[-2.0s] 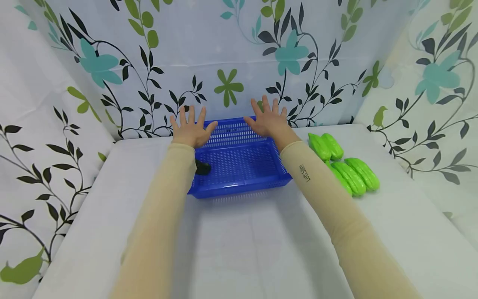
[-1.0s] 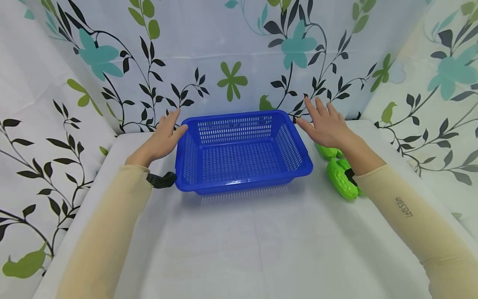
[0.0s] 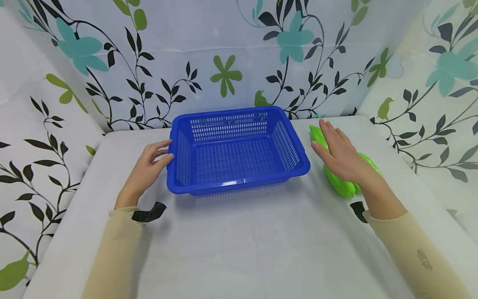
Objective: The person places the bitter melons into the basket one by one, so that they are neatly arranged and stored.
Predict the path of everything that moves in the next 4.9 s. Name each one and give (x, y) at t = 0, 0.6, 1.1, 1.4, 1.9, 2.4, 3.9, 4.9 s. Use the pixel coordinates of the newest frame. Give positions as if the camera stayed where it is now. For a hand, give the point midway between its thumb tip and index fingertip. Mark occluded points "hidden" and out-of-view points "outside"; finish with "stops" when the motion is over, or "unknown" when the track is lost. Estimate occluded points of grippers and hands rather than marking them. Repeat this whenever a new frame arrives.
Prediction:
green bitter melon: (340, 184) (340, 184) (340, 184) (340, 184) (340, 184) (340, 184) (330, 174) (330, 164)

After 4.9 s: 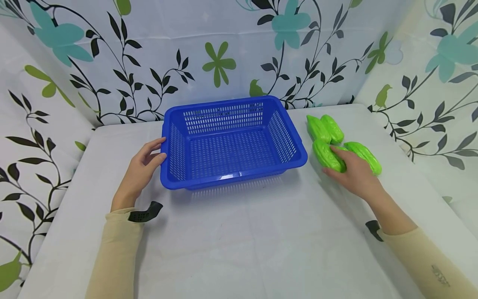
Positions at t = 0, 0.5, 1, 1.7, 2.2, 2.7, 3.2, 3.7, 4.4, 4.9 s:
green bitter melon: (328, 156) (327, 136) (306, 116) (267, 100) (240, 103) (226, 104) (211, 109) (196, 116) (192, 125) (193, 130)
right hand: (322, 159) (319, 136) (301, 118) (262, 103) (234, 105) (221, 107) (206, 113) (192, 120) (188, 129) (189, 133)

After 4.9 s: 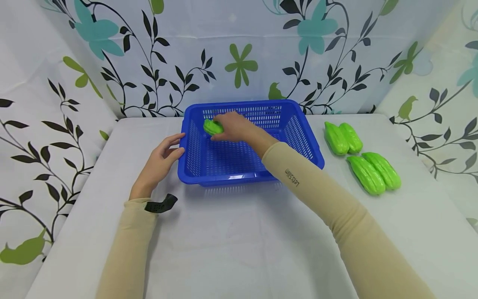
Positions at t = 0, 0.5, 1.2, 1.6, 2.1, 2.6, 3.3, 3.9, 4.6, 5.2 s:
green bitter melon: (213, 128) (214, 132) (214, 137) (216, 142) (213, 146) (210, 146) stops
right hand: (209, 131) (210, 135) (211, 140) (217, 148) (215, 151) (212, 151) (213, 151) (211, 131) (270, 112) (335, 140)

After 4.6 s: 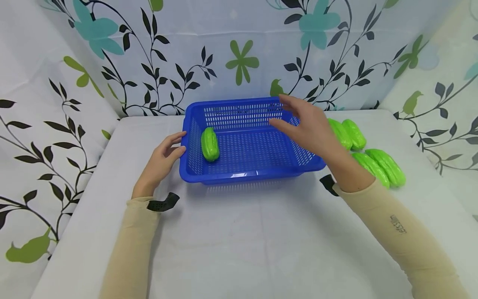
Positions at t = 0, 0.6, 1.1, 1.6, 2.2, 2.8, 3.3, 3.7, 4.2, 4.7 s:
green bitter melon: (373, 169) (373, 169) (373, 169) (373, 169) (373, 169) (366, 170) (365, 169) (361, 152) (343, 130) (307, 117)
right hand: (271, 109) (337, 137) (356, 167) (358, 169) (359, 168) (358, 170) (356, 166) (354, 148) (334, 124) (299, 110)

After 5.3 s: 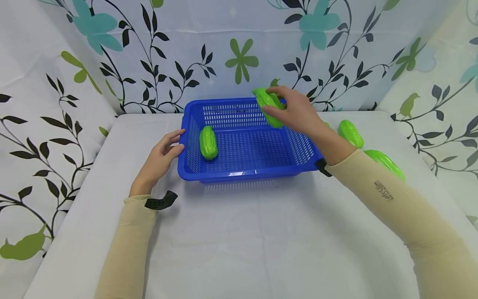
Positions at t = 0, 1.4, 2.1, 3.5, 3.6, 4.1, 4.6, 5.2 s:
green bitter melon: (270, 108) (232, 122) (228, 133) (225, 139) stops
right hand: (261, 100) (221, 117) (217, 127) (217, 138) (217, 139) (219, 138) (218, 138) (227, 113)

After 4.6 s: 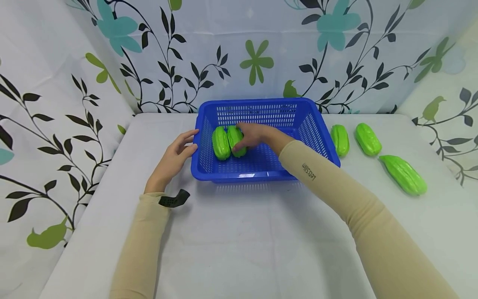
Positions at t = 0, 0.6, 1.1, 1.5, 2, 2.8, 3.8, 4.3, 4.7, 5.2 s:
green bitter melon: (340, 140) (340, 140) (340, 140) (340, 140) (340, 140) (343, 139) (344, 136) (350, 118) (344, 105) (329, 91)
right hand: (231, 139) (241, 114) (282, 97) (331, 108) (348, 129) (341, 132) (339, 130) (345, 113) (337, 98) (320, 84)

